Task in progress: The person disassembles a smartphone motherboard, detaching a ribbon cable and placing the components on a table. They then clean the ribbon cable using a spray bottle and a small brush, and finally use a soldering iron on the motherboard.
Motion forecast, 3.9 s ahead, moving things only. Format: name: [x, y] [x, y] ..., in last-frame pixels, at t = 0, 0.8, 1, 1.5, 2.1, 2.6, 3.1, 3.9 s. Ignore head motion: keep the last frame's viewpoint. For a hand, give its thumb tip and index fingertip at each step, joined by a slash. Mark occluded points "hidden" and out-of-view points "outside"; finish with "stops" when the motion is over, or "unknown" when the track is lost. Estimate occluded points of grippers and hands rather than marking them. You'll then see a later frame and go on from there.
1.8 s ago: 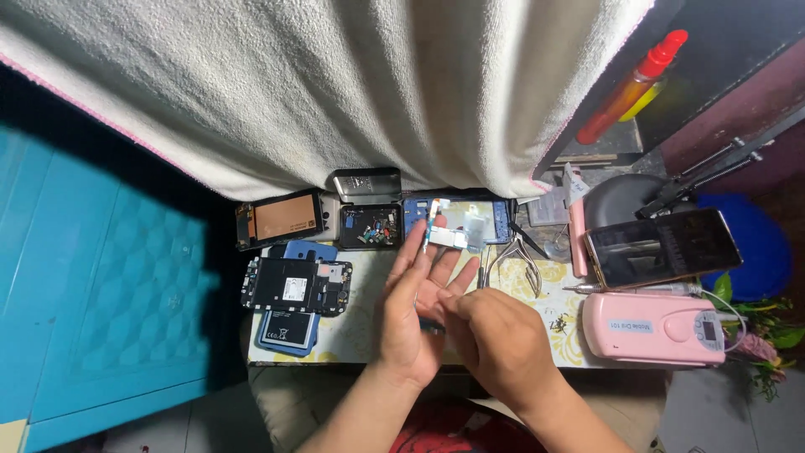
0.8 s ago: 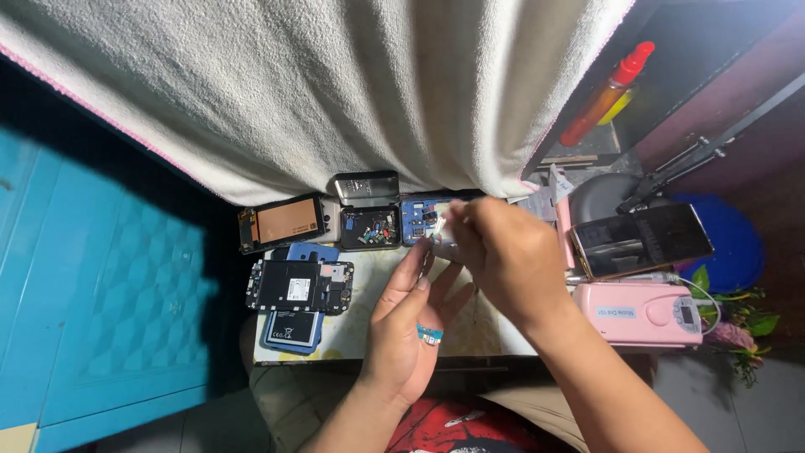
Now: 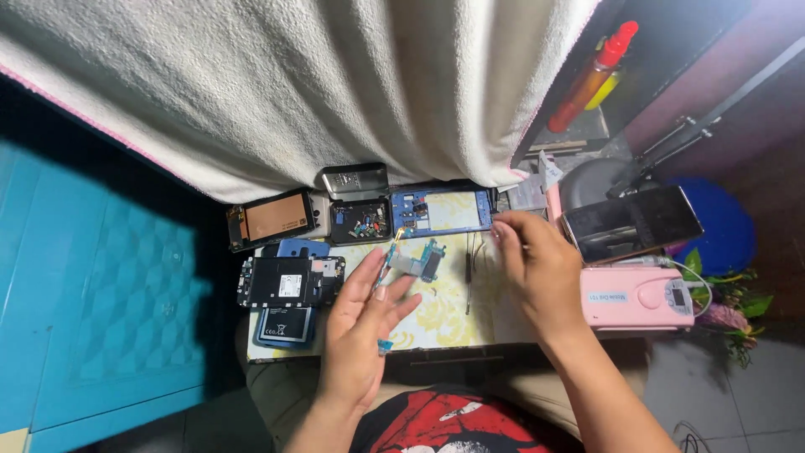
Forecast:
teal smartphone motherboard: [400, 263] [440, 299] [448, 284] [449, 281] [451, 286] stops
black precision screwdriver: [468, 271] [491, 262] [492, 262] [497, 269] hidden hidden [481, 222] [486, 220]
left hand: [383, 288]/[382, 251] [416, 303]/[432, 294] [420, 280]/[431, 271] [423, 274]/[429, 272] [462, 314]/[449, 282] [461, 319]/[452, 286] [461, 323]/[457, 282] [451, 303]/[452, 303]
right hand: [501, 227]/[498, 220] [499, 273]/[512, 272] [514, 275]/[518, 273] [510, 290]/[521, 284] [502, 241]/[503, 239] [495, 204]/[507, 205] [511, 223]/[505, 216] [504, 190]/[498, 188]

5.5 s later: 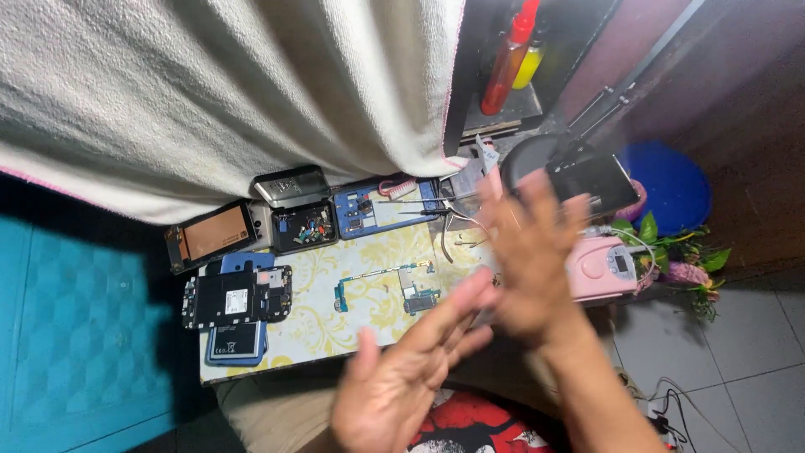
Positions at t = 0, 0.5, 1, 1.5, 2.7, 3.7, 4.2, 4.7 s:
silver rotary drill handpiece: [563, 238] [563, 238] [563, 238] [565, 240] [674, 239] [595, 286] [534, 323] [520, 374]
left hand: [366, 325]/[469, 290] [398, 339]/[497, 298] [546, 346]/[539, 299] [444, 316]/[456, 266] [541, 292]/[562, 284] [510, 341]/[502, 354] [498, 325]/[487, 342] [487, 385]/[474, 363]
right hand: [478, 329]/[472, 240] [503, 330]/[489, 284] [623, 229]/[614, 238] [621, 228]/[616, 236] [750, 240]/[732, 238] [605, 239]/[632, 191] [697, 287]/[683, 250] [606, 282]/[613, 257]

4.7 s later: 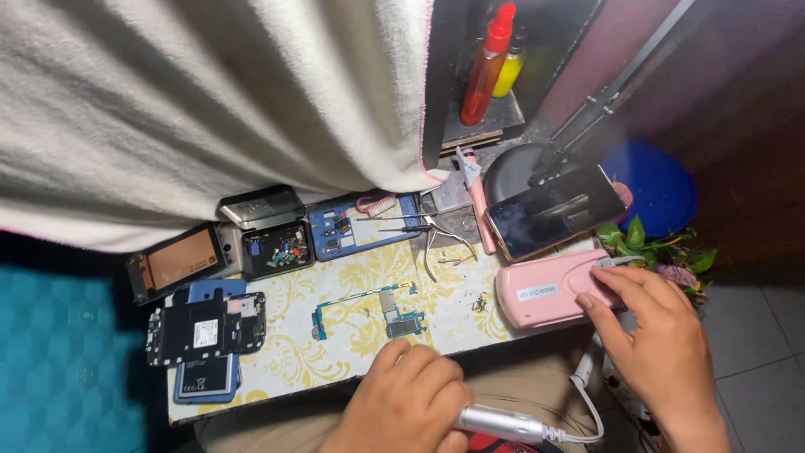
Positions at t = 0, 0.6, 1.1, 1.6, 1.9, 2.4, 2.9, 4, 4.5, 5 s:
silver rotary drill handpiece: [501, 424] [549, 399] [613, 413] [588, 347] [574, 337] [592, 342] [662, 328] [654, 324] [655, 324] [669, 330]
left hand: [469, 427]/[455, 401] [509, 396]/[502, 380] [559, 385]/[565, 375] [502, 345]/[506, 323] [568, 305]/[560, 293] [580, 288]/[560, 282] [580, 294]/[557, 280] [568, 286]/[567, 292] [571, 288]/[564, 286] [576, 295]/[561, 287]
right hand: [589, 300]/[594, 273] [572, 293]/[578, 278] [565, 447]/[558, 333] [595, 362]/[552, 320] [573, 364]/[563, 332] [614, 340]/[576, 329] [658, 317]/[678, 301] [639, 312]/[667, 299] [642, 311]/[671, 299] [655, 320]/[684, 307]

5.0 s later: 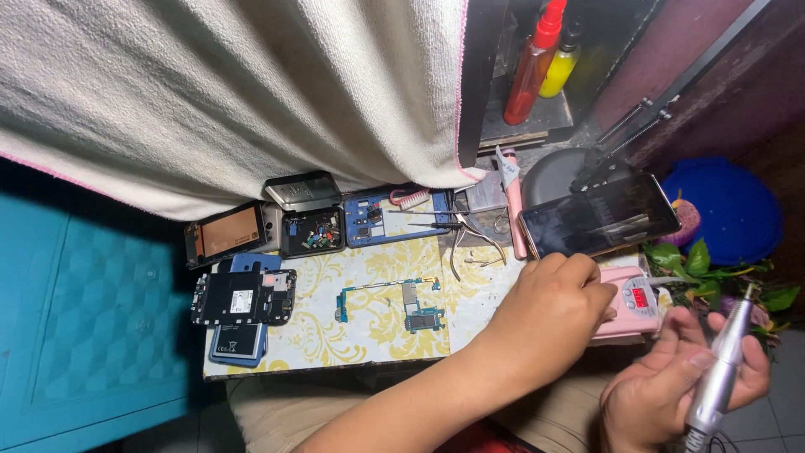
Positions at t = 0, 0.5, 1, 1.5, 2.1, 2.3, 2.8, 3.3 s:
silver rotary drill handpiece: [721, 367] [668, 452] [500, 390] [490, 362] [511, 360] [511, 364] [497, 359] [486, 374]
left hand: [613, 314]/[597, 303] [496, 360]/[490, 337] [389, 347]/[380, 321] [396, 327]/[386, 290] [419, 345]/[416, 316] [424, 356]/[422, 330] [410, 330]/[399, 291] [408, 331]/[397, 289]
right hand: [704, 353]/[742, 345] outside/[700, 452] [464, 379]/[471, 357] [448, 349]/[460, 333] [507, 364]/[485, 344] [506, 365]/[483, 345] [463, 352]/[465, 323] [451, 361]/[462, 343]

